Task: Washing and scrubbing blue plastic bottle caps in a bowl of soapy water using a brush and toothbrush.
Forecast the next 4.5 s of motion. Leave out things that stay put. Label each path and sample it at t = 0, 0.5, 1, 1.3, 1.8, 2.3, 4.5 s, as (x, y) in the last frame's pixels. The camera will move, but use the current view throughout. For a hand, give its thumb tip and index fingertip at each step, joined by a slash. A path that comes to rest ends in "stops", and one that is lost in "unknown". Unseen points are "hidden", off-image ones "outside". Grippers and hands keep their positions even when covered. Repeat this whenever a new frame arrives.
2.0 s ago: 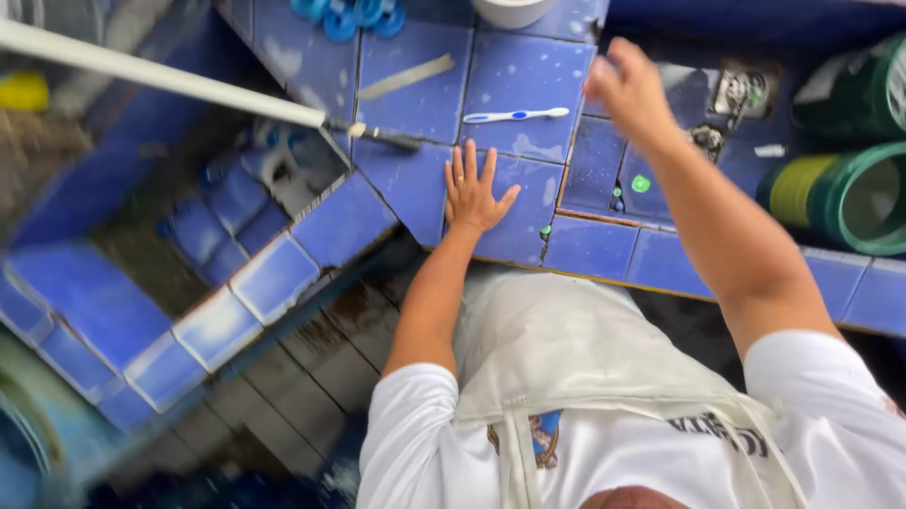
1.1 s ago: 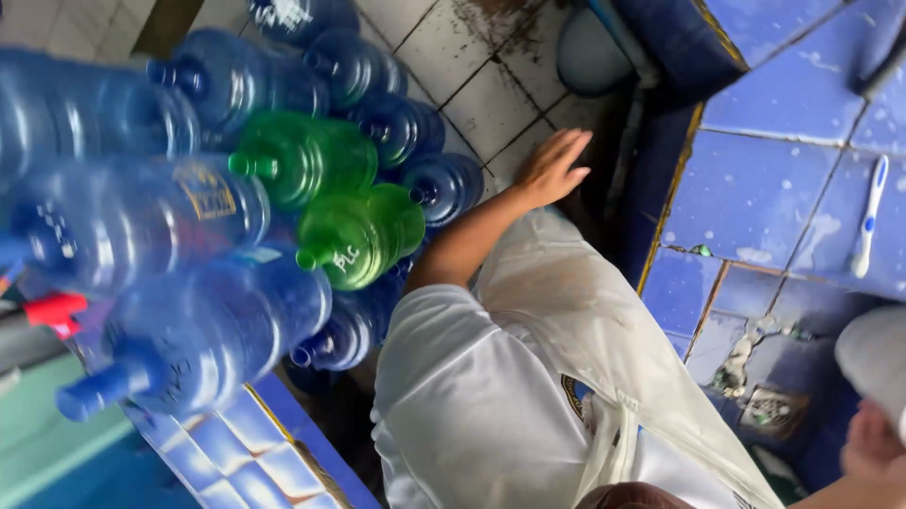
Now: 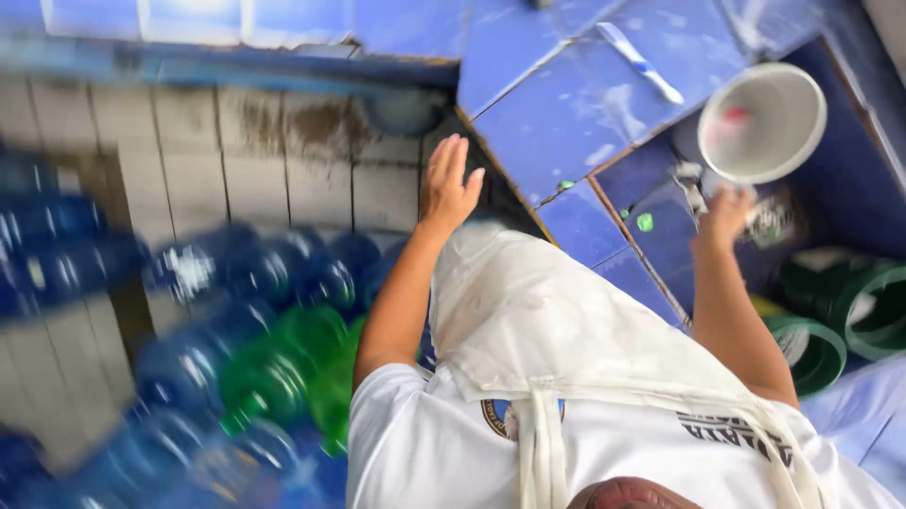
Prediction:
left hand: (479, 168)/(464, 141) (620, 77)/(628, 74) outside outside outside outside outside
right hand: (724, 193)/(734, 181) (621, 209)/(638, 208) (615, 208)/(635, 208) (613, 206)/(632, 206) (612, 204)/(620, 208) (611, 204)/(615, 209) (722, 88)/(771, 77)

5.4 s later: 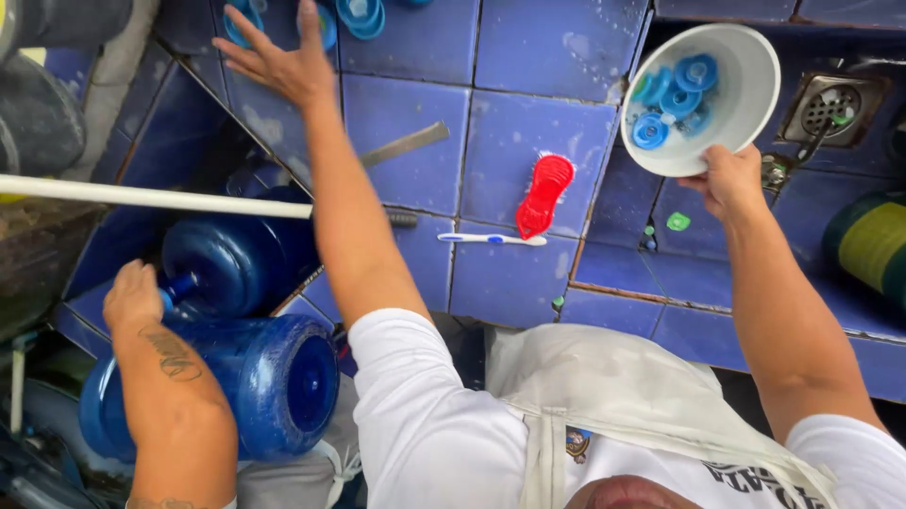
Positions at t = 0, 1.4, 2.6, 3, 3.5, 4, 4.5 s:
white plastic bowl: (701, 99) (693, 96) (691, 137) stops
green bucket with yellow label: (871, 247) (871, 247) (839, 233) (830, 236) (883, 211) outside outside
bunch of blue bottle caps: (674, 96) (745, 93) (684, 96) (682, 95) (705, 97) (681, 113) (681, 171)
left hand: (315, 10)/(239, 7) (668, 122)/(681, 81) (666, 100)/(653, 75) (693, 112)/(660, 73) (670, 118)/(639, 90) (621, 129)/(631, 109) (536, 209)/(522, 179)
right hand: (709, 151)/(713, 132) (691, 145)/(688, 123) (840, 307)/(832, 311) (788, 283)/(758, 285) (858, 294)/(847, 295) outside (603, 218)/(614, 187)

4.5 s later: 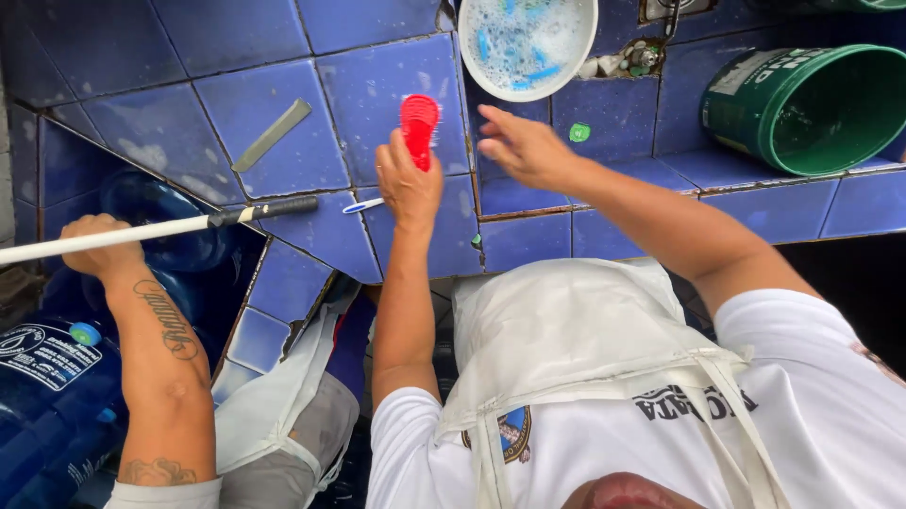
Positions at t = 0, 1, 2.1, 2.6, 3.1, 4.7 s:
red scrub brush: (419, 130) outside (530, 37) (481, 46) (531, 47) (653, 159)
blue bottle cap: hidden hidden (449, 73) (469, 83) (412, 75) hidden
left hand: (434, 154)/(406, 128) (543, 111)/(530, 119) (426, 56)/(453, 31) (456, 55)/(474, 40) (391, 49)/(406, 50) (542, 30)/(539, 8)
right hand: (491, 142)/(494, 108) (541, 15)/outside (525, 49)/(521, 22) (479, 67)/(484, 32) (538, 55)/(538, 31) (683, 155)/(704, 124)

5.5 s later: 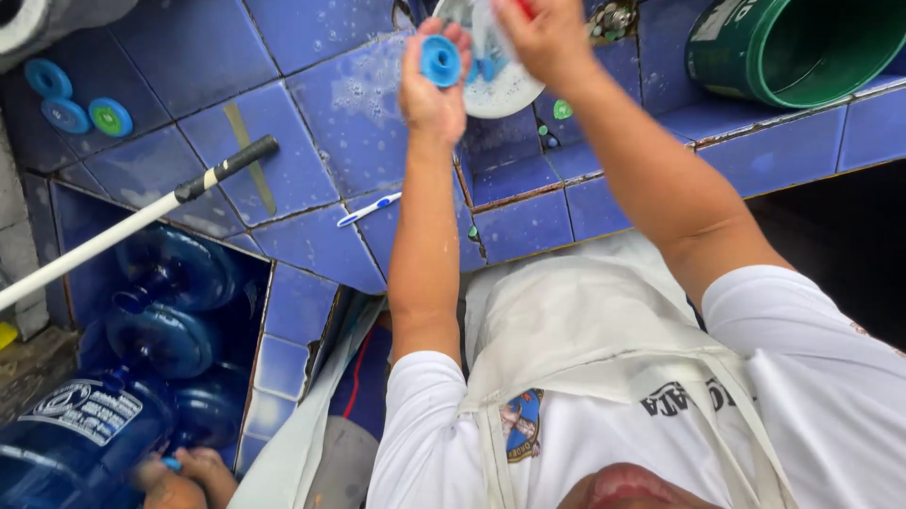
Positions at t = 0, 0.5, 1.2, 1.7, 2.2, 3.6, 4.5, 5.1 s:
red scrub brush: (550, 81) (482, 53) (532, 58) (555, 53) (480, 7) (471, 51) stops
white and blue toothbrush: (374, 208) (374, 208) (374, 208) (374, 208) (374, 208) (476, 46) (510, 113) (538, 109)
blue bottle cap: (439, 61) (452, 31) (481, 55) (505, 75) (431, 91) (433, 125) (487, 121) (520, 103)
left hand: (398, 35)/(421, 23) (448, 30)/(469, 25) (482, 39)/(505, 25) (487, 40)/(507, 31) (407, 76)/(421, 57) (415, 109)/(437, 92) (466, 98)/(487, 99) (494, 84)/(525, 80)

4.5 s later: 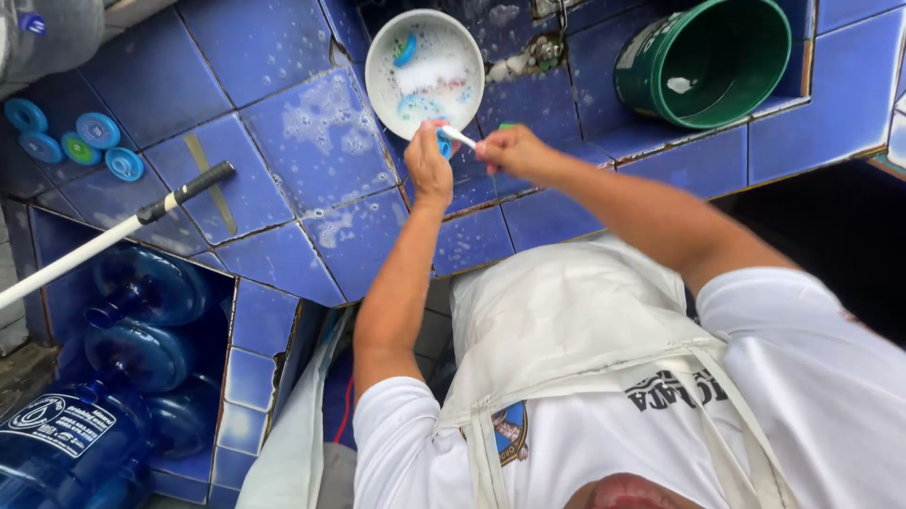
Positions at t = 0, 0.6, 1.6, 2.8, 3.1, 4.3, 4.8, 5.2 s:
red scrub brush: (432, 81) (432, 81) (432, 81) (432, 81) (432, 81) hidden (421, 105) (410, 94)
white and blue toothbrush: (460, 137) (484, 133) (479, 142) (556, 130) (539, 123) (318, 148) stops
blue bottle cap: (443, 143) (463, 129) (455, 127) (526, 151) (523, 116) (334, 201) (360, 163) (412, 120)
left hand: (422, 122)/(444, 123) (437, 112)/(467, 108) (436, 107)/(464, 102) (548, 109)/(544, 156) (525, 93)/(539, 101) (302, 204)/(318, 178) (334, 164)/(345, 135) (383, 110)/(403, 96)
right hand: (477, 143)/(480, 156) (487, 137)/(496, 157) (491, 134)/(502, 138) (559, 125)/(573, 130) (546, 126)/(540, 149) (442, 85)/(441, 65) (415, 109)/(429, 94) (433, 99)/(430, 67)

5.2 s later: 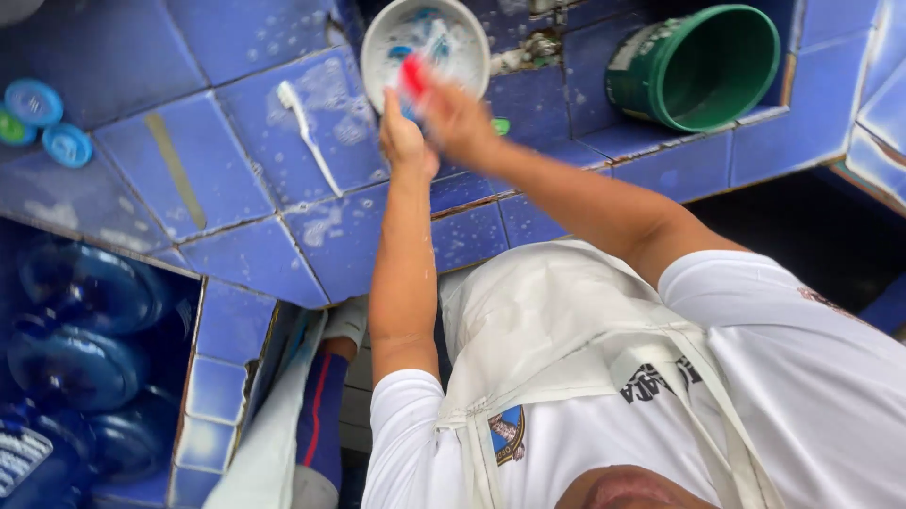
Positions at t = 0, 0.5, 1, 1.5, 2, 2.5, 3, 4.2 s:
red scrub brush: (413, 79) (435, 93) (439, 23) (588, 80) (693, 101) (424, 38) (413, 86) (411, 25)
blue bottle cap: (408, 107) (386, 70) (387, 69) (545, 27) hidden hidden hidden hidden
blue bottle cap: hidden hidden hidden hidden hidden (402, 77) (391, 77) (425, 85)
left hand: (379, 95)/(398, 82) (375, 45)/(399, 35) (370, 47)/(381, 43) outside (412, 69)/(393, 64) (382, 64)/(387, 62) (384, 62)/(415, 47) (382, 47)/(400, 32)
right hand: (434, 86)/(432, 52) (439, 96)/(427, 68) (442, 64)/(435, 30) (580, 96)/(581, 61) (690, 114)/(704, 83) (432, 68)/(431, 51) (427, 104)/(419, 68) (420, 56)/(407, 31)

